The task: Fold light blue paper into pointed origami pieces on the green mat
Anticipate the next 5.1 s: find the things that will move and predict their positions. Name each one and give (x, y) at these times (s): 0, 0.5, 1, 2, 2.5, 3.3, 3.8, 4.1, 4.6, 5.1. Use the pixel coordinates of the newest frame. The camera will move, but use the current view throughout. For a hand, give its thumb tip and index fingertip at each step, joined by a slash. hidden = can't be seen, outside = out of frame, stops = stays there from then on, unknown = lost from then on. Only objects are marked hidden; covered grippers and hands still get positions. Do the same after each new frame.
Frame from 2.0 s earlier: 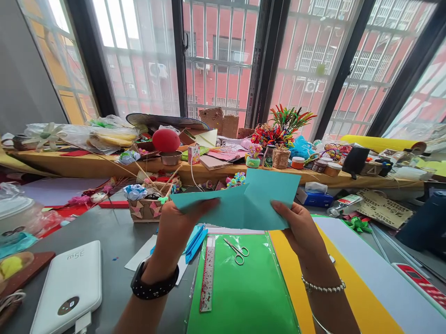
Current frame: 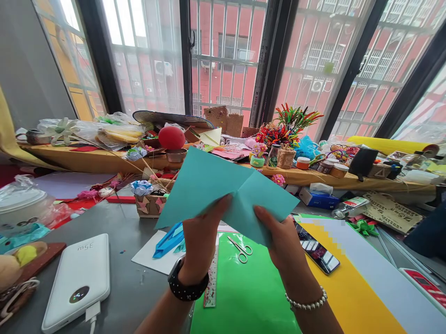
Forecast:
light blue paper sheet: (233, 192) (231, 190) (229, 191) (253, 241) (245, 234) (246, 242) (246, 239) (241, 232) (249, 237) (248, 232)
left hand: (228, 196)/(214, 186) (231, 198)/(218, 187) (228, 198)/(209, 182) (231, 207)/(236, 198) (236, 210)/(235, 209) (243, 215)/(244, 219) (244, 216)/(247, 219) (237, 212)/(239, 215) (245, 219)/(245, 221) (237, 222)/(237, 229)
right hand: (257, 208)/(258, 199) (254, 210)/(256, 200) (253, 209)/(251, 199) (268, 209)/(263, 205) (277, 200)/(271, 190) (255, 219)/(251, 222) (254, 219)/(249, 221) (260, 217)/(255, 220) (258, 216)/(252, 219) (263, 209)/(258, 211)

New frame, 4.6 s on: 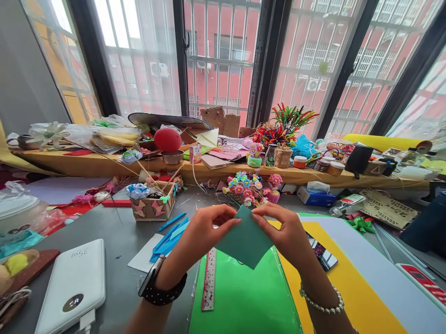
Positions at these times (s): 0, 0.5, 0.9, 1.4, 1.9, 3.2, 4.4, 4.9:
light blue paper sheet: (245, 238) (245, 234) (245, 227) (239, 217) (237, 209) (243, 215) (245, 237) (250, 235)
left hand: (241, 220)/(241, 222) (234, 223)/(233, 230) (231, 220)/(227, 229) (232, 215)/(222, 226) (242, 222)/(241, 210) (219, 206)/(217, 194) (237, 223)/(239, 226) (239, 223)/(242, 227)
right hand: (254, 217)/(248, 220) (259, 209)/(255, 212) (255, 211)/(255, 194) (228, 245)/(246, 190) (230, 239)/(233, 199) (270, 221)/(256, 206) (246, 224)/(242, 226) (250, 222)/(244, 224)

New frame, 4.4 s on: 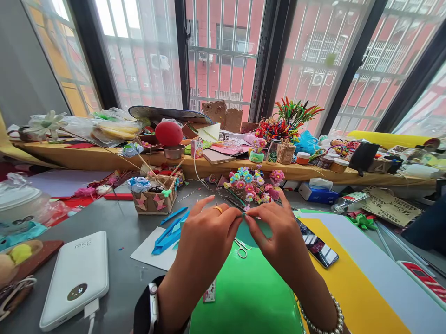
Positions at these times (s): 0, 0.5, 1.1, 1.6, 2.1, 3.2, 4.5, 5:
light blue paper sheet: (247, 232) (253, 230) (254, 232) (254, 232) (255, 234) (251, 294) stops
left hand: (240, 218)/(241, 221) (242, 217)/(244, 222) (244, 220)/(248, 223) (245, 218)/(249, 222) (244, 220)/(248, 224) (250, 247)/(254, 256) (253, 256)/(249, 261) (253, 257)/(248, 259)
right hand: (249, 219)/(245, 221) (253, 217)/(247, 219) (256, 217)/(249, 220) (257, 216)/(249, 219) (256, 218)/(248, 219) (259, 254)/(258, 257) (257, 256)/(260, 257) (260, 261)/(263, 257)

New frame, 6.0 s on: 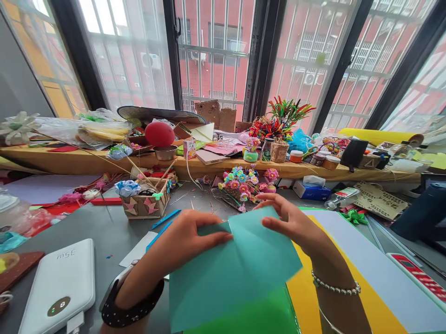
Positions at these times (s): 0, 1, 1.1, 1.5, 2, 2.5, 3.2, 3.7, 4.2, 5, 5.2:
light blue paper sheet: (237, 264) (242, 203) (243, 207) (244, 206) (244, 207) (243, 200) (246, 200) (249, 204) (250, 202) (248, 206) (285, 200)
left hand: (233, 236)/(230, 241) (219, 202)/(215, 202) (218, 203)/(215, 204) (217, 199)/(214, 201) (216, 198)/(213, 201) (211, 197)/(208, 203) (216, 203)/(213, 203) (217, 202)/(212, 204) (216, 200)/(213, 198) (217, 202)/(215, 200) (208, 197)/(203, 197)
right hand: (261, 221)/(256, 202) (275, 196)/(272, 194) (273, 197)/(271, 197) (271, 195)/(270, 197) (269, 195)/(267, 198) (268, 198)/(265, 198) (270, 201)/(265, 195) (273, 199)/(269, 197) (269, 198)/(266, 198) (271, 199)/(269, 200) (277, 197)/(276, 198)

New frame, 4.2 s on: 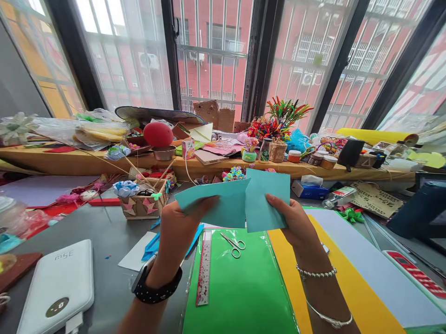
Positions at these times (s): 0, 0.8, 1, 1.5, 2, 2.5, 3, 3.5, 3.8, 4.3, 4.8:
light blue paper sheet: (247, 201) (245, 205) (282, 200) (263, 196) (243, 194) (231, 199) (227, 201) (242, 226) (242, 227) (242, 227) (244, 230)
light blue paper square: hidden hidden (205, 200) (213, 249) (215, 255) stops
left hand: (214, 199)/(211, 197) (216, 201)/(213, 200) (206, 196)/(202, 197) (221, 235)/(217, 232) (233, 206)/(232, 215) (222, 197)/(229, 204) (222, 203)/(223, 208) (237, 219)/(237, 229) (237, 219)/(239, 229) stops
right hand: (267, 197)/(264, 197) (268, 198)/(266, 199) (275, 196)/(273, 197) (267, 195)/(266, 194) (253, 199)/(250, 189) (253, 210)/(234, 195) (253, 205)/(239, 191) (246, 204)/(241, 205) (246, 204)/(242, 205) (244, 205)/(242, 206) (244, 207)/(244, 211)

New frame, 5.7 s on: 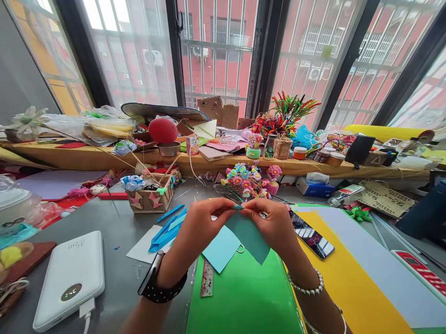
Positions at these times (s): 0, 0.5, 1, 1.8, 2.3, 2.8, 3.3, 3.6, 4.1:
light blue paper sheet: (248, 233) (230, 215) (234, 222) (233, 214) (240, 221) (231, 209) (241, 218) (242, 221) (232, 213)
left hand: (235, 211)/(239, 210) (213, 199)/(214, 197) (225, 204)/(228, 206) (226, 203)/(229, 203) (232, 206)/(236, 206) (220, 200)/(221, 200) (226, 201)/(230, 203) (236, 208)/(240, 209) (223, 199)/(224, 201)
right hand: (242, 210)/(239, 213) (249, 203)/(247, 203) (239, 212)/(238, 215) (246, 207)/(244, 210) (244, 209)/(242, 209) (258, 203)/(254, 206) (244, 209)/(240, 212) (244, 212)/(238, 214) (267, 198)/(264, 201)

